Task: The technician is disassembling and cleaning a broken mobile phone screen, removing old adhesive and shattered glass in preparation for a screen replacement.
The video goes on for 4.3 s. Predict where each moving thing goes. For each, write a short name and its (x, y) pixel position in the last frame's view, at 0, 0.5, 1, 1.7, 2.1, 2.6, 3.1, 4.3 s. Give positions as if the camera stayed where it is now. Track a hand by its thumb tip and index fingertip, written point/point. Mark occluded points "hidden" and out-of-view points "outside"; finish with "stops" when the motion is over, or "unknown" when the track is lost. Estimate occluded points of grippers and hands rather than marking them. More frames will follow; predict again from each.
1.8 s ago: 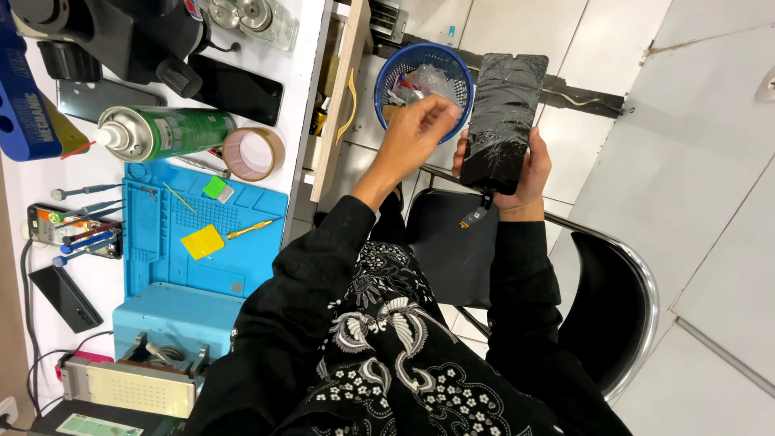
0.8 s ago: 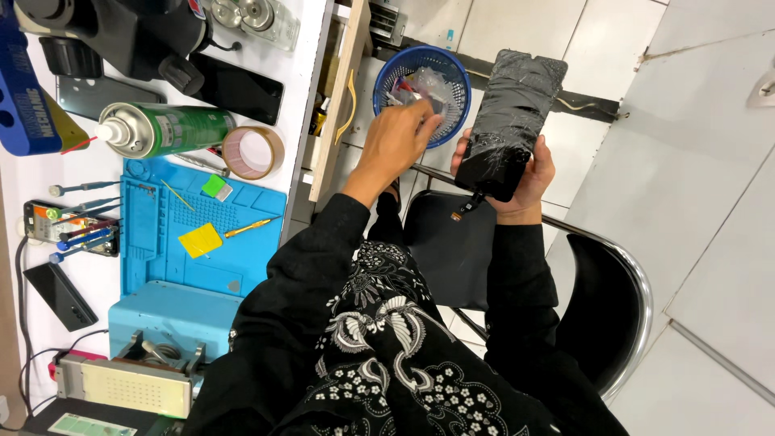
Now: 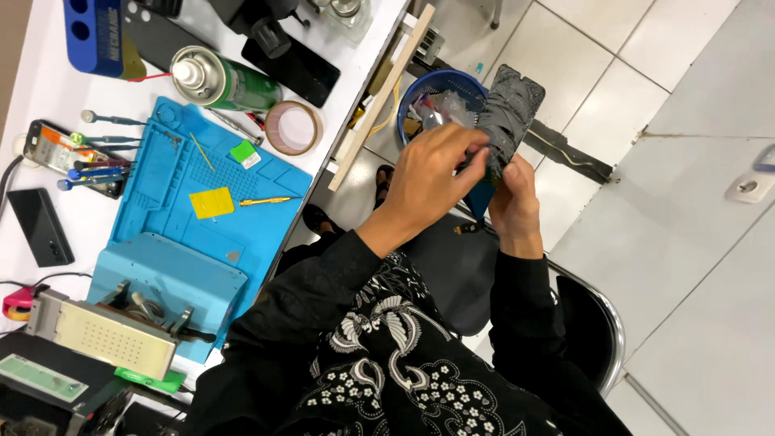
cracked phone screen with flex cable: (503, 133) (521, 148) (526, 163) (454, 169) (274, 243) (124, 285) (33, 362) (60, 432)
left hand: (487, 149)/(488, 141) (508, 158)/(505, 159) (495, 151)/(489, 152) (394, 186)/(390, 160) (175, 311)/(143, 298) (55, 431)/(69, 399) outside/(60, 404) outside/(30, 362)
right hand: (511, 164)/(478, 146) (513, 180)/(497, 155) (536, 188)/(506, 170) (479, 183)/(434, 161) (310, 231)/(252, 277) (143, 289)/(115, 278) (69, 337)/(57, 337) (110, 366)/(113, 349)

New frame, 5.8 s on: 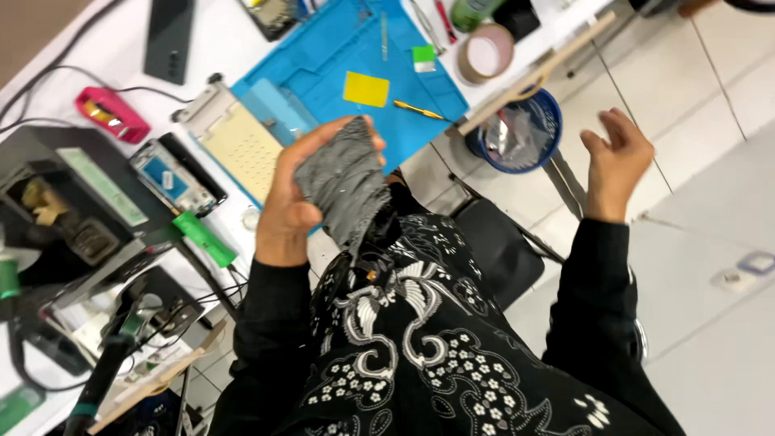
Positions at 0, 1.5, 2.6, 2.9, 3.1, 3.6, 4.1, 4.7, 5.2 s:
cracked phone screen with flex cable: (348, 188) (308, 179) (124, 339) (111, 407) (120, 413) (132, 354) (225, 249) (269, 195) (256, 221)
left hand: (312, 230)/(357, 120) (324, 223)/(296, 115) (85, 392)/(84, 278) outside/(79, 353) outside/(92, 357) (105, 409)/(111, 282) (134, 335)/(158, 197) (269, 237)/(253, 209) (258, 251)/(241, 237)
right hand: (582, 128)/(595, 116) (377, 122)/(378, 129) (357, 159)/(369, 163) (359, 169)/(367, 171) (365, 199)/(362, 174) (364, 194)/(369, 170) (306, 232)/(302, 236) (307, 204)/(309, 208) (282, 224)/(286, 218)

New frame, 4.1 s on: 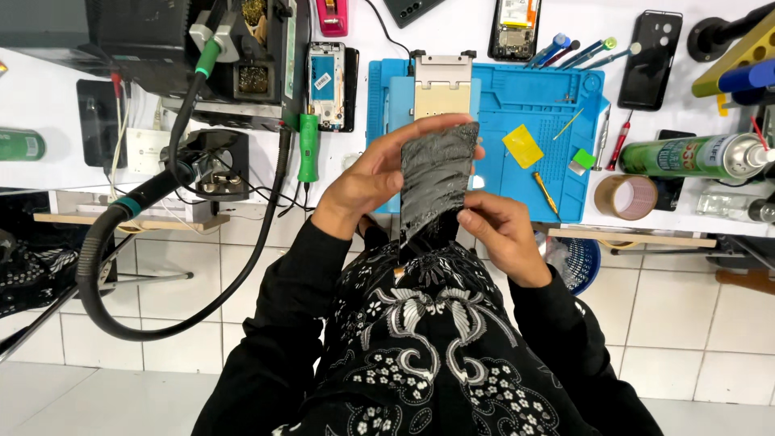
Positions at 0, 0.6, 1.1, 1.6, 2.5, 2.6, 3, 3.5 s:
cracked phone screen with flex cable: (435, 184) (440, 168) (409, 176) (430, 154) (432, 143) stops
left hand: (403, 195)/(468, 122) (411, 195)/(416, 167) (388, 197)/(381, 177) (409, 179)/(404, 163) (412, 164)/(408, 150) stops
right hand: (465, 217)/(455, 217) (461, 197)/(459, 201) (430, 195)/(434, 193) (453, 172)/(457, 172) (455, 162)/(458, 162) stops

